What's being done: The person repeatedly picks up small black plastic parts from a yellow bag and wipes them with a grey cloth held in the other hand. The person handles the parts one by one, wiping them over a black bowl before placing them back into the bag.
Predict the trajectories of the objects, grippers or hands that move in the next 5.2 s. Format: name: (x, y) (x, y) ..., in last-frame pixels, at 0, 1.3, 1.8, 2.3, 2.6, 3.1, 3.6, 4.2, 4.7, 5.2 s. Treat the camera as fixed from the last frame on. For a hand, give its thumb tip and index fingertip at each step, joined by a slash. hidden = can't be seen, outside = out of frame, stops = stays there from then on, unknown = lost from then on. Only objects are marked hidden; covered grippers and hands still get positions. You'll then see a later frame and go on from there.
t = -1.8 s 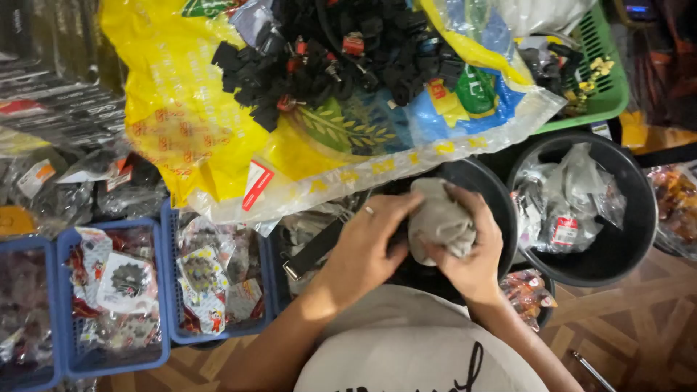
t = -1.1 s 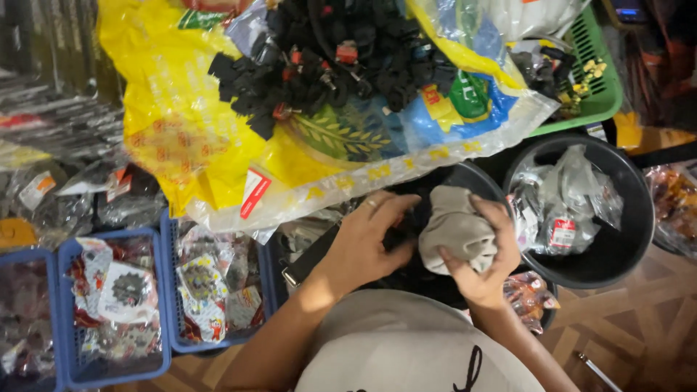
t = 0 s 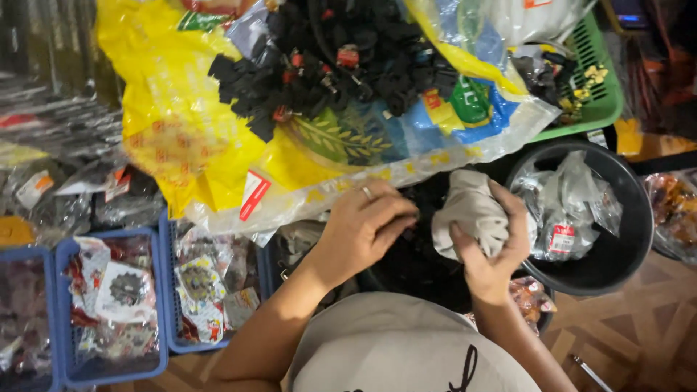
grey cloth: (470, 216) (460, 214) (447, 218) (437, 228) (426, 238) (452, 214) (449, 226) (463, 213) (448, 221) (453, 220)
small black plastic part: hidden (394, 96) (394, 180) (407, 210) (398, 223) (399, 226) (387, 219) (398, 235) hidden hidden
small black plastic part: hidden hidden (362, 117) (362, 117) (362, 117) (362, 117) (362, 117) (362, 117) (362, 117) (400, 157)
left hand: (414, 220)/(416, 212) (403, 104)/(402, 94) (394, 186)/(394, 170) (408, 220)/(420, 199) (400, 228)/(401, 211) (398, 231)/(396, 214) (401, 230)/(398, 195) (407, 245)/(409, 200) (377, 153)/(380, 141) (416, 173)/(409, 150)
right hand: (450, 226)/(491, 187) (427, 226)/(477, 184) (425, 229)/(474, 182) (419, 246)/(460, 198) (404, 265)/(437, 203) (426, 226)/(476, 192) (422, 249)/(467, 203) (436, 232)/(486, 193) (423, 234)/(468, 199) (428, 231)/(475, 200)

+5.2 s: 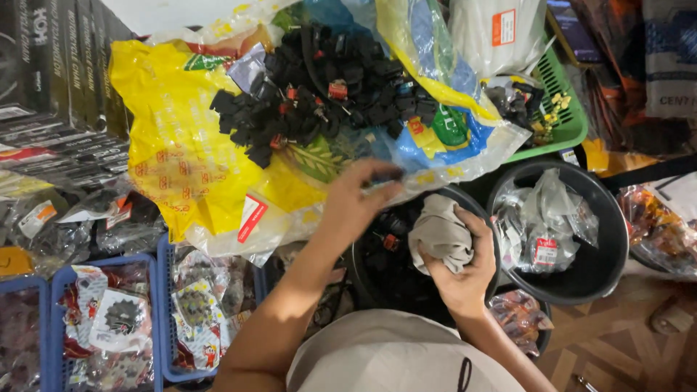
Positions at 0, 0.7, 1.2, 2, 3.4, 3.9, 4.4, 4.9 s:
grey cloth: (440, 234) (432, 232) (432, 236) (458, 228) (434, 242) (441, 233) (431, 241) (455, 234)
small black plastic part: (387, 176) (398, 224) (400, 243) hidden hidden hidden hidden hidden
small black plastic part: hidden hidden hidden hidden (392, 232) (385, 235) (387, 245) (385, 245)
left hand: (402, 191)/(395, 171) (401, 229)/(402, 217) (405, 237)/(428, 200) (408, 217)/(403, 195) (387, 233)/(393, 217) (392, 241)/(392, 215) (403, 255)/(402, 211) (400, 255)/(400, 217)
right hand: (418, 246)/(458, 214) (410, 251)/(442, 209) (410, 254)/(434, 210) (432, 238)/(475, 205) (409, 261)/(444, 212) (416, 246)/(452, 207) (405, 258)/(434, 212) (435, 244)/(465, 204)

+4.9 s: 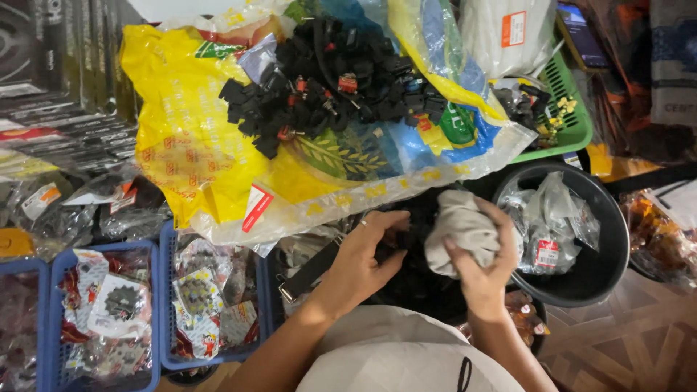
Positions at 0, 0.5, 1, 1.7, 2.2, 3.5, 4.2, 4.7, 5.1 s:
grey cloth: (462, 232) (468, 225) (438, 238) (426, 243) (449, 227) (480, 220) (437, 235) (447, 229) (452, 232)
small black plastic part: (267, 146) (267, 146) (256, 150) (400, 219) (409, 226) hidden hidden hidden hidden
red and black toggle switch: (285, 133) (285, 133) (285, 133) (285, 133) (285, 133) (285, 133) (304, 164) (406, 228) (410, 225)
left hand: (406, 250)/(409, 212) (414, 262)/(416, 226) (264, 166)/(258, 145) (400, 237)/(394, 222) (403, 237)/(398, 225) (429, 273)/(415, 207) (307, 171)/(301, 159) (399, 240)/(400, 218) (402, 230)/(403, 211)
right hand: (440, 241)/(472, 202) (449, 228)/(492, 199) (427, 248)/(454, 210) (401, 255)/(435, 217) (425, 239)/(467, 205) (463, 231)/(504, 197) (413, 246)/(444, 208) (425, 243)/(462, 205) (430, 245)/(464, 201)

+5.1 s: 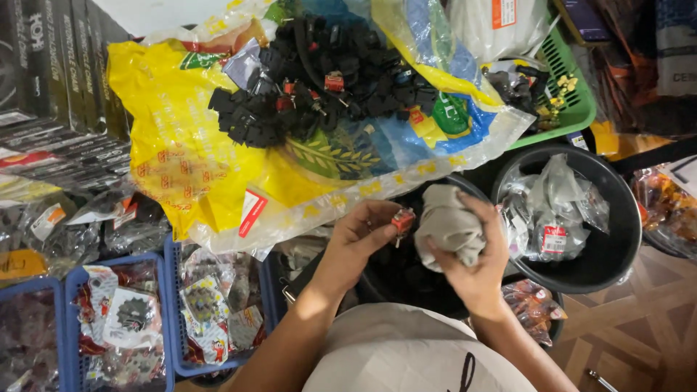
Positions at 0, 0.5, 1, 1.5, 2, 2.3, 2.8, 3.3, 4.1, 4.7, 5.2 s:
grey cloth: (450, 226) (438, 232) (458, 219) (445, 231) (426, 233) (422, 234) (448, 225) (457, 224) (482, 225) (467, 230) (452, 238)
red and black toggle switch: (403, 222) (401, 231) (407, 236) (402, 260) stops
small black plastic part: hidden hidden hidden hidden (304, 144) (328, 200) (388, 232) (379, 237) hidden hidden hidden
small black plastic part: hidden hidden hidden hidden hidden (355, 144) (355, 144) (355, 144) (355, 144) (373, 158) (415, 230)
left hand: (398, 228)/(399, 207) (409, 244)/(409, 184) (412, 246)/(418, 196) (337, 166)/(339, 158) (316, 151)/(307, 149) (351, 200)/(343, 192) (389, 229)/(393, 223) (398, 235)/(397, 225) (391, 220)/(391, 211) (394, 157)/(391, 144) (419, 231)/(421, 216)
right hand: (429, 240)/(460, 195) (418, 258)/(443, 204) (437, 240)/(468, 198) (420, 244)/(453, 205) (403, 249)/(428, 206) (400, 249)/(425, 206) (426, 239)/(465, 200) (430, 237)/(473, 197) (454, 232)/(498, 195) (439, 247)/(479, 201) (423, 261)/(460, 209)

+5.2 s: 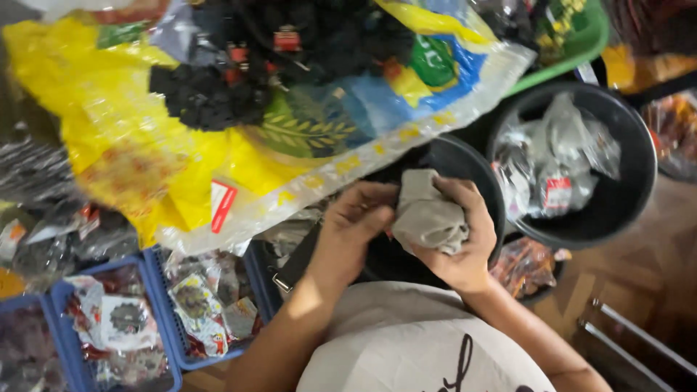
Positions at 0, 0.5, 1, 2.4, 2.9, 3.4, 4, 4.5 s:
grey cloth: (429, 213) (432, 212) (408, 206) (416, 208) (420, 209) (440, 198) (439, 195) (424, 203)
small black plastic part: (391, 207) (390, 203) (372, 215) hidden hidden hidden hidden hidden
small black plastic part: hidden hidden hidden (264, 150) (376, 206) (369, 213) (380, 225) hidden
left hand: (393, 211)/(394, 192) (384, 207)/(386, 191) (388, 232)/(382, 173) (276, 150)/(266, 137) (371, 213)/(371, 187) (379, 224)/(377, 186) (398, 240)/(392, 189) (260, 122)/(251, 99)
right hand: (401, 242)/(435, 181) (406, 231)/(444, 178) (384, 233)/(405, 175) (391, 224)/(420, 177) (394, 227)/(428, 176) (411, 213)/(447, 160) (411, 212)/(446, 163) (395, 220)/(426, 171)

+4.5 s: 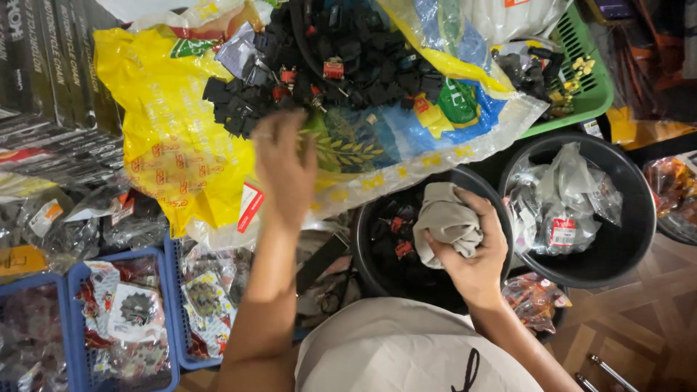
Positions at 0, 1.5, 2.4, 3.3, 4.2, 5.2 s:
grey cloth: (448, 223) (439, 224) (455, 217) (439, 223) (430, 273) (454, 229)
small black plastic part: hidden (377, 238) (413, 233) hidden hidden hidden
small black plastic part: hidden hidden hidden (309, 119) (372, 216) (386, 266)
left hand: (309, 133)/(306, 112) (396, 239)/(399, 216) (394, 227)/(395, 219) (328, 123)/(307, 105) (383, 226)/(384, 210) (398, 287)/(393, 254)
right hand: (419, 236)/(453, 194) (414, 237)/(444, 194) (436, 224)/(468, 182) (411, 231)/(448, 189) (435, 311)/(449, 257) (444, 242)/(468, 192)

